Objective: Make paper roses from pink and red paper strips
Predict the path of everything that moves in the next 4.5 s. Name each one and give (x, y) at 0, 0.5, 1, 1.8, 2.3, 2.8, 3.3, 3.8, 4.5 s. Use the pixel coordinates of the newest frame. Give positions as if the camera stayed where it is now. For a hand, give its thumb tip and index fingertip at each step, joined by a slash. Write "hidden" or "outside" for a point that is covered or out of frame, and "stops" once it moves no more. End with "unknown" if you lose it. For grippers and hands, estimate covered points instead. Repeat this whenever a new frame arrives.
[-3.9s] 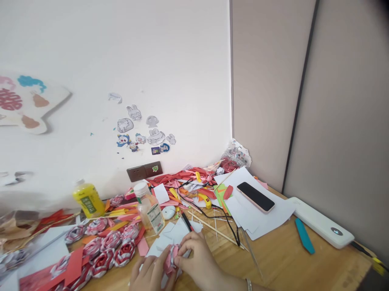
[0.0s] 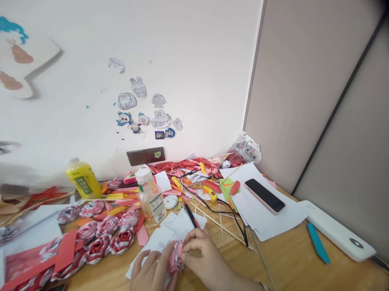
right hand: (180, 254)/(176, 257) (181, 255)/(176, 257) (182, 256)/(177, 260) (183, 255)/(179, 258) (185, 257)/(182, 263) (188, 257)/(183, 267) (188, 256)/(187, 268) (187, 259)/(183, 269) (185, 262)/(182, 268)

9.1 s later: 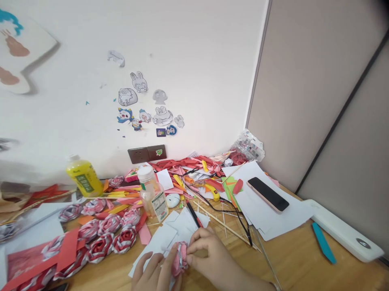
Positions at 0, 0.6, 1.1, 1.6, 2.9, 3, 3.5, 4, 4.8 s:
right hand: (185, 259)/(180, 259) (185, 265)/(183, 263) (188, 258)/(185, 255) (189, 256)/(184, 254) (190, 268)/(191, 269) (189, 270)/(191, 269) (188, 273)/(190, 271) (190, 258)/(193, 263) (189, 268)/(192, 267)

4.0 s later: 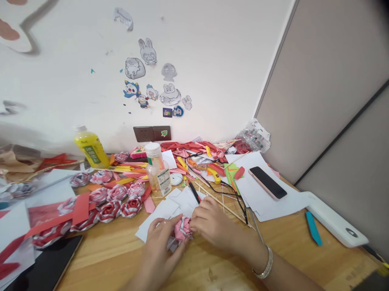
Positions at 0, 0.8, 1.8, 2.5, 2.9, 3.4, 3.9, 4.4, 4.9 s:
pink and white paper rose: (184, 229) (184, 230) (184, 230) (175, 222) (175, 221) (174, 221) (175, 223) stops
left hand: (185, 235)/(184, 218) (186, 236)/(186, 219) (185, 236)/(185, 218) (177, 228)/(171, 214) (176, 228)/(170, 214) (176, 228)/(170, 213) (177, 231)/(171, 214) (179, 231)/(174, 215) (180, 230)/(175, 214)
right hand: (191, 227)/(192, 231) (189, 234)/(192, 234) (189, 234)/(191, 236) (191, 231)/(181, 222) (196, 228)/(182, 215) (194, 229)/(180, 216) (196, 229)/(181, 215) (193, 228)/(180, 218) (194, 229)/(183, 224)

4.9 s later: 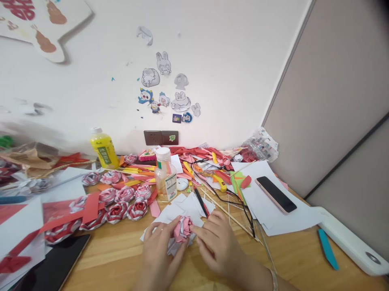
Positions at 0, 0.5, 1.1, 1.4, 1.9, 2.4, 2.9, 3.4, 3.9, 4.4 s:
left hand: (185, 237)/(181, 220) (182, 236)/(181, 220) (187, 240)/(186, 221) (188, 244)/(190, 225) (187, 243)/(185, 224) (182, 240)/(185, 227) (178, 239)/(186, 225) (178, 238)/(187, 226) (180, 240)/(185, 225) (183, 240)/(181, 224)
right hand: (200, 238)/(189, 232) (196, 236)/(184, 232) (205, 232)/(191, 228) (202, 236)/(190, 228) (205, 229)/(194, 223) (198, 227)/(197, 232) (200, 226)/(197, 235) (201, 226)/(196, 235) (201, 227)/(196, 233) (197, 228)/(196, 233)

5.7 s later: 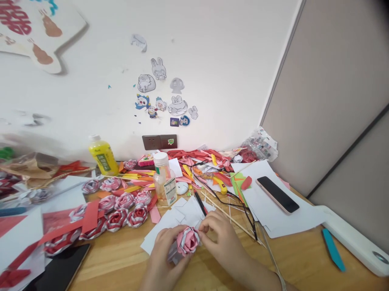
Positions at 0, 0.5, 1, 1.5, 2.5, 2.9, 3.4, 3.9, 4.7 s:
pink and white paper rose: (188, 240) (188, 237) (188, 227) (189, 231) (191, 229) (190, 230) (188, 234) (188, 236) (191, 243)
left hand: (188, 249)/(188, 231) (187, 248)/(185, 227) (190, 239)/(182, 217) (188, 235)/(187, 221) (189, 234)/(191, 217) (188, 233)/(191, 220) (182, 227)/(188, 221) (182, 229)/(187, 220) (187, 231)/(190, 230)
right hand: (202, 231)/(201, 237) (202, 229)/(196, 236) (198, 232)/(194, 220) (192, 237)/(192, 225) (191, 240)/(189, 224) (192, 237)/(189, 220) (192, 235)/(187, 223) (192, 239)/(188, 224) (195, 232)/(189, 231)

